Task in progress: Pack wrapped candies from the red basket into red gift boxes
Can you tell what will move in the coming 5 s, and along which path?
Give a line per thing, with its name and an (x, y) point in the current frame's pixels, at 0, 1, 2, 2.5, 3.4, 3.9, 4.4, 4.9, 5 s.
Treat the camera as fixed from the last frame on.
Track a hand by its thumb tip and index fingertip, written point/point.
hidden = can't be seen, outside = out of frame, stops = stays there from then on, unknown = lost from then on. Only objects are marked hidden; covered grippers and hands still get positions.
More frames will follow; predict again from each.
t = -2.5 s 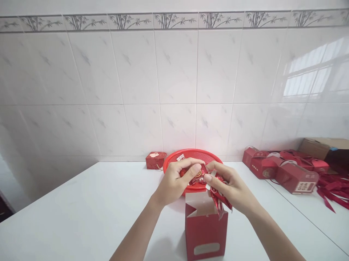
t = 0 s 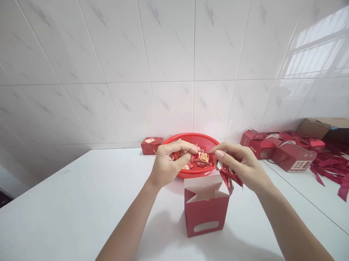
red gift box with oval window: (206, 208) (206, 208) (202, 193) (202, 190) stops
bright orange-red candy packet: hidden (199, 158) (206, 177) (214, 223) (215, 249) (208, 177) hidden hidden hidden
red packet with white round label: (230, 175) (229, 178) (227, 181) (241, 215) (245, 253) (227, 188) (215, 158) (219, 145) (223, 147)
left hand: (190, 153)/(197, 156) (205, 164)/(203, 143) (191, 176)/(201, 179) (195, 172)/(201, 171) (195, 171)/(199, 169) (196, 173)/(201, 169) (198, 173)/(199, 168) (202, 156)/(198, 168) (198, 151)/(190, 166)
right hand: (213, 152)/(211, 160) (210, 162)/(211, 164) (211, 166)/(214, 176) (214, 200)/(217, 208) (220, 242)/(216, 236) (205, 182)/(209, 183) (199, 141)/(207, 148) (206, 133)/(212, 142) (211, 131)/(216, 140)

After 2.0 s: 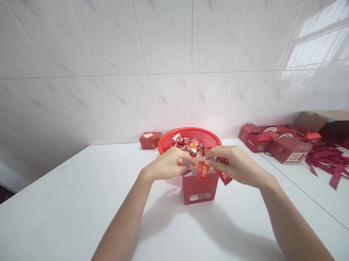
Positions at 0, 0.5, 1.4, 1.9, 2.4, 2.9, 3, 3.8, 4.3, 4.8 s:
bright orange-red candy packet: (203, 169) (210, 211) (211, 234) (205, 169) hidden hidden hidden hidden hidden hidden
dark red packet with gold print: hidden hidden hidden hidden hidden (203, 145) (200, 140) (201, 146) (206, 146) (202, 155)
red packet with white round label: (224, 173) (236, 203) (239, 237) (223, 179) (212, 151) (216, 138) (219, 140) (227, 153) (232, 149) (222, 150)
left hand: (189, 169)/(199, 171) (192, 165)/(199, 164) (192, 164)/(196, 162) (194, 166)/(198, 162) (195, 165)/(197, 161) (199, 148)/(195, 160) (195, 144)/(187, 158) (194, 142)/(189, 154) (195, 148)/(194, 147) (193, 164)/(196, 164)
right hand: (208, 159)/(210, 168) (210, 191)/(213, 198) (216, 228)/(212, 223) (202, 173)/(206, 175) (196, 134)/(204, 141) (203, 125)/(209, 135) (208, 124)/(213, 133) (208, 144)/(215, 150) (213, 140)/(217, 146) (208, 147)/(208, 153)

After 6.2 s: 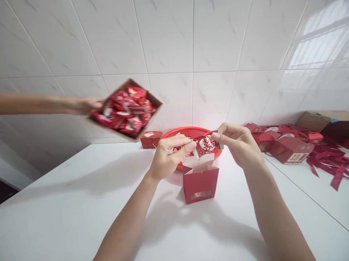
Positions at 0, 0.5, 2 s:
red packet with white round label: (207, 144) (211, 154) hidden
left hand: (198, 142)/(191, 159) (193, 157)/(197, 157) (187, 163)/(193, 165)
right hand: (211, 134)/(220, 143) (214, 147)/(217, 150) (205, 166)/(208, 165)

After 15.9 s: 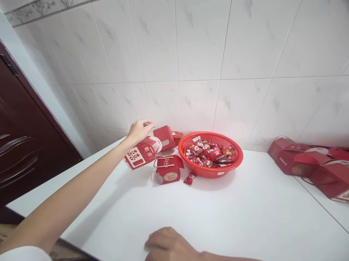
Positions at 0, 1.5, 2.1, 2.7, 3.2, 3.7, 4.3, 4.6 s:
red gift box with red cord handles: (142, 154) (187, 187) (185, 195) (199, 229) (196, 227) (200, 198) stops
small red wrapped candy: (189, 179) (189, 179) (189, 179) (189, 179) (188, 183) (223, 155) (209, 147) hidden
left hand: (155, 125)/(154, 127) (186, 143)/(189, 147) (188, 185)/(194, 185) (192, 254)/(198, 214) (193, 241)/(199, 209) (200, 197)/(199, 182) (208, 148)/(207, 141) (213, 146)/(211, 141)

